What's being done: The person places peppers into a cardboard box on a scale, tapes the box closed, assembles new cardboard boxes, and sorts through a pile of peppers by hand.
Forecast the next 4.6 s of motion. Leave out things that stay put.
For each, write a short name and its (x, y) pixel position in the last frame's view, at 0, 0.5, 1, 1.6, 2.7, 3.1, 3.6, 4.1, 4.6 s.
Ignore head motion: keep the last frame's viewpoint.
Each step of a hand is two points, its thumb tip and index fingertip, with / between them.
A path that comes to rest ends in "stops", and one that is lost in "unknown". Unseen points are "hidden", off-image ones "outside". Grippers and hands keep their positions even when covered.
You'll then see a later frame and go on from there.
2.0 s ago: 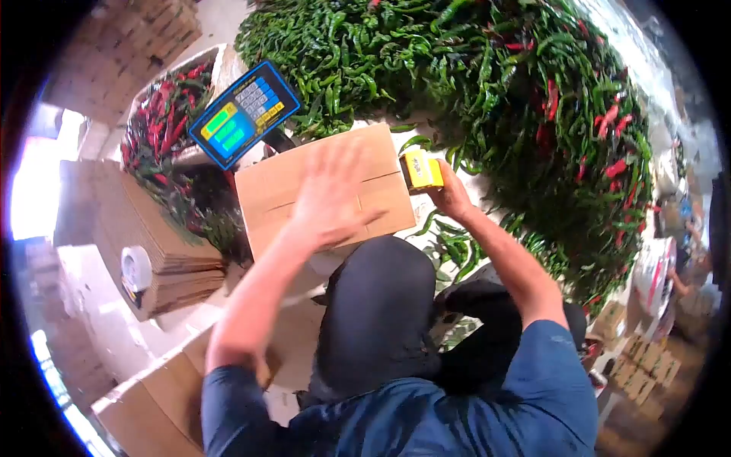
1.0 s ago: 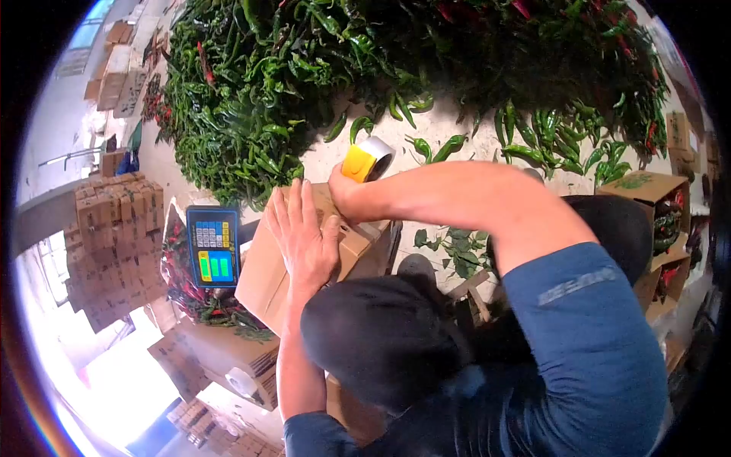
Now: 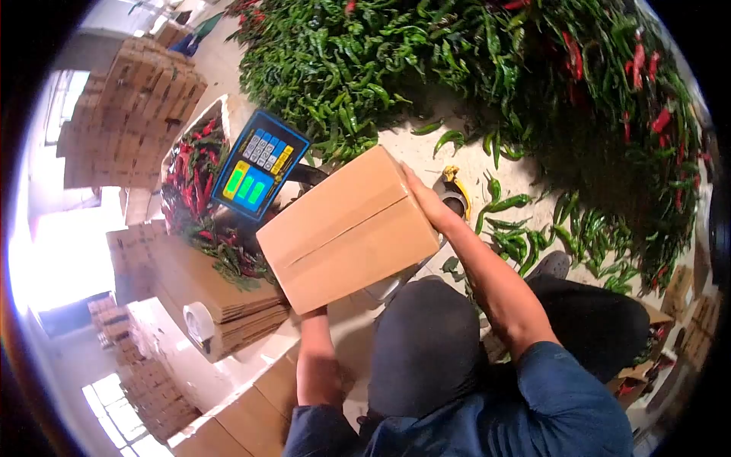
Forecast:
cardboard box with green print: (346, 228) (346, 199) (363, 238) (345, 227) (347, 239) (346, 219) (342, 217) (341, 215) (342, 232)
left hand: (297, 271)/(306, 252) (298, 258)/(312, 239) (320, 287)/(335, 276) (346, 299)/(351, 299) (317, 334)/(310, 331) (290, 321)/(300, 302) (319, 308)/(319, 304) (318, 304)/(315, 305) (361, 344)/(360, 340)
right hand: (407, 170)/(399, 165) (422, 181)/(423, 182) (419, 219)/(405, 210) (448, 230)/(444, 219) (497, 279)/(501, 248) (298, 327)/(302, 321) (304, 321)/(300, 311) stops

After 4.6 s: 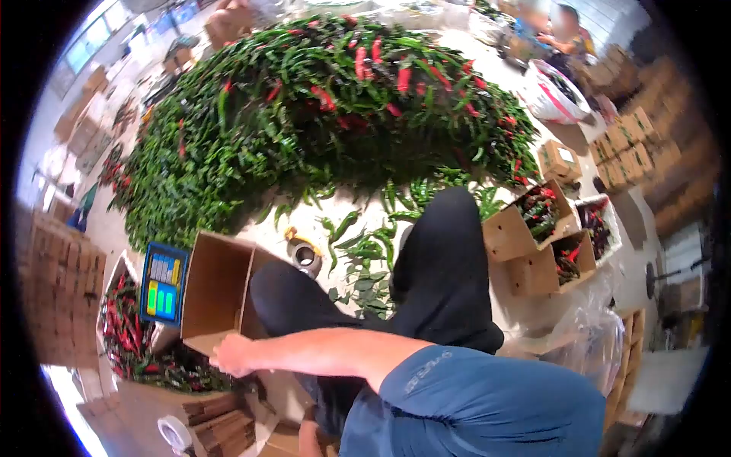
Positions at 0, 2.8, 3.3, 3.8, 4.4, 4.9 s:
cardboard box with green print: (225, 294) (239, 266) (239, 266) (240, 261) (236, 233) (231, 227)

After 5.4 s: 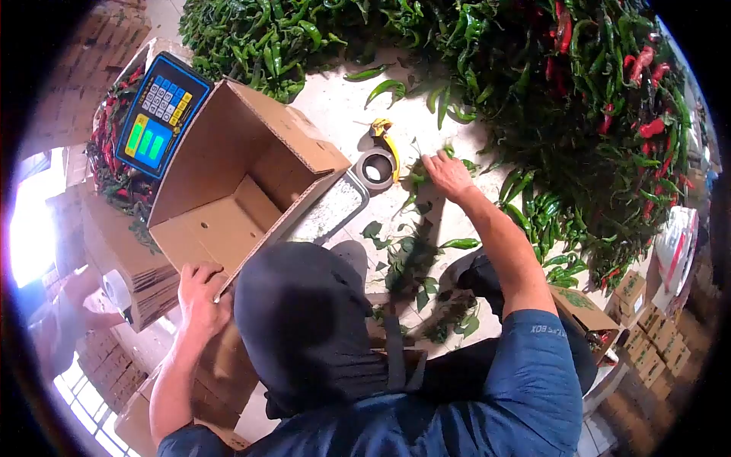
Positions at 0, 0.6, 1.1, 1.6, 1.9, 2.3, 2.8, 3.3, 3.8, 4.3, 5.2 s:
cardboard box with green print: (246, 181) (194, 215) (201, 212) (222, 193) (238, 180) (261, 183) (256, 183) (250, 179) (245, 176) (242, 168) (242, 168)
small handful of green peppers: (437, 166) (468, 83) (274, 191) (274, 191) (274, 191) hidden hidden hidden hidden hidden hidden
large bunch of green peppers: hidden hidden hidden hidden hidden (518, 204) (518, 204) (523, 204) (521, 201) (526, 202) (543, 200)
left hand: (222, 297)/(223, 283) (224, 297)/(223, 288) (229, 294)/(221, 290) (228, 291)/(226, 285) (227, 291)/(226, 282) (235, 287)/(231, 276) (229, 289)/(229, 277) (227, 291)/(229, 278) (227, 291)/(222, 275) (336, 318)/(308, 260) (550, 164)/(526, 145)
right hand: (436, 174)/(429, 161) (425, 145)/(385, 53) (174, 193)/(150, 152) (439, 183)/(446, 190) (418, 162)/(432, 164) (489, 224)/(484, 216) (488, 226)/(493, 221) (502, 219)/(506, 207) (518, 220)/(536, 190) (518, 213)/(533, 198) (553, 197)/(560, 198)

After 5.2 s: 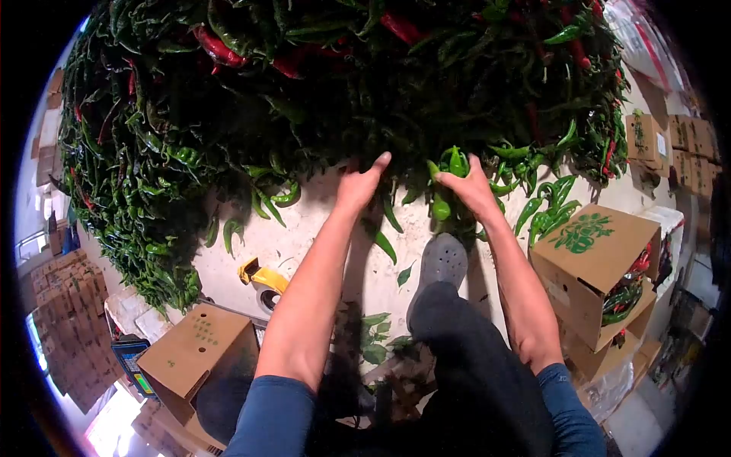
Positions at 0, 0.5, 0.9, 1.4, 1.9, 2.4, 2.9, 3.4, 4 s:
large bunch of green peppers: (445, 177) (425, 191) (435, 206) (471, 221) hidden (203, 405) stops
bunch of green peppers: hidden hidden hidden hidden hidden hidden (319, 433) (384, 236) (376, 227)
left hand: (391, 157)/(363, 154) (414, 173)/(402, 159) (425, 238)/(427, 212) (456, 342)/(470, 285) unknown
right hand: (442, 174)/(462, 157) (433, 180)/(442, 163) (426, 253)/(437, 210) (453, 346)/(487, 281) unknown

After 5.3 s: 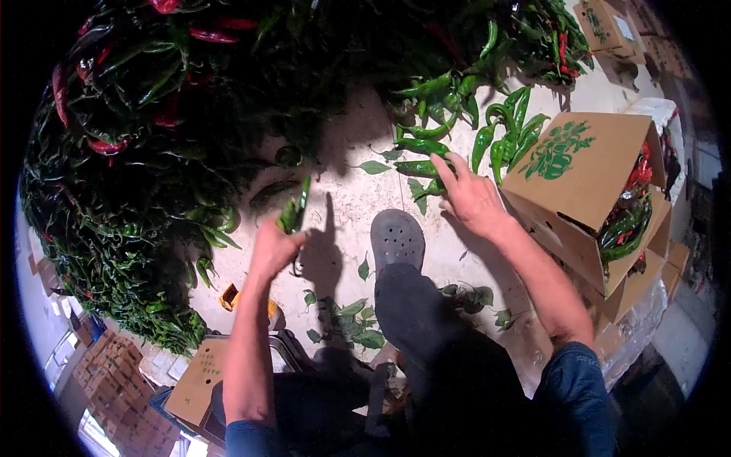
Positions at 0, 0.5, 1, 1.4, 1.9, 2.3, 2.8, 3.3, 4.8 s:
bunch of green peppers: (294, 213) (341, 212) (349, 189) (378, 210) (81, 353) hidden hidden hidden hidden
left hand: (304, 234)/(296, 223) (347, 235)/(337, 223) (366, 189)/(369, 178) (371, 207)/(356, 173) (98, 419)/(65, 350) unknown
right hand: (453, 193)/(438, 156) (442, 153)/(431, 136) (477, 168)/(481, 138) (380, 206)/(387, 187) unknown

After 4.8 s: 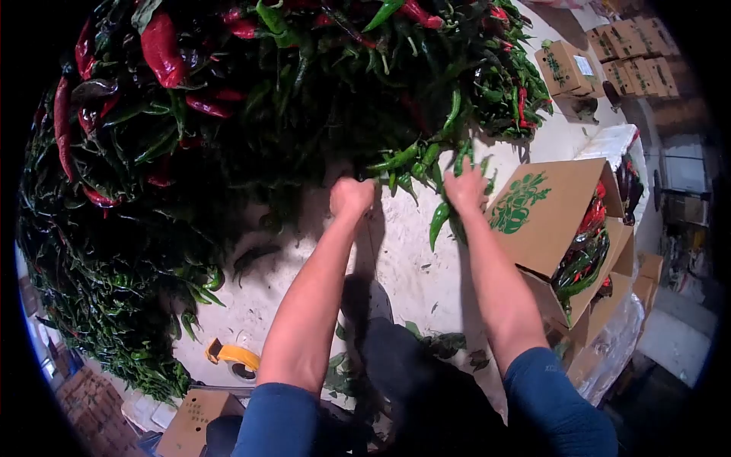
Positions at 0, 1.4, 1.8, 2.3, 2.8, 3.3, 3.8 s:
loose cluster of green peppers: (434, 177) (404, 256) (408, 263) (438, 252) stops
dark purple-green pepper: hidden (374, 230) (399, 221) (387, 210) (496, 268) hidden hidden
left hand: (370, 181)/(358, 190) (369, 241)/(369, 227) (383, 230)/(376, 220) (389, 222)/(383, 205) (479, 338)/(456, 249) (387, 311)/(384, 289) (322, 295)/(318, 287)
right hand: (447, 174)/(467, 157) (419, 232)/(423, 205) (428, 222)/(436, 207) (392, 219)/(393, 205) (486, 287)/(486, 253) (637, 300)/(646, 294) (416, 140)/(423, 139)

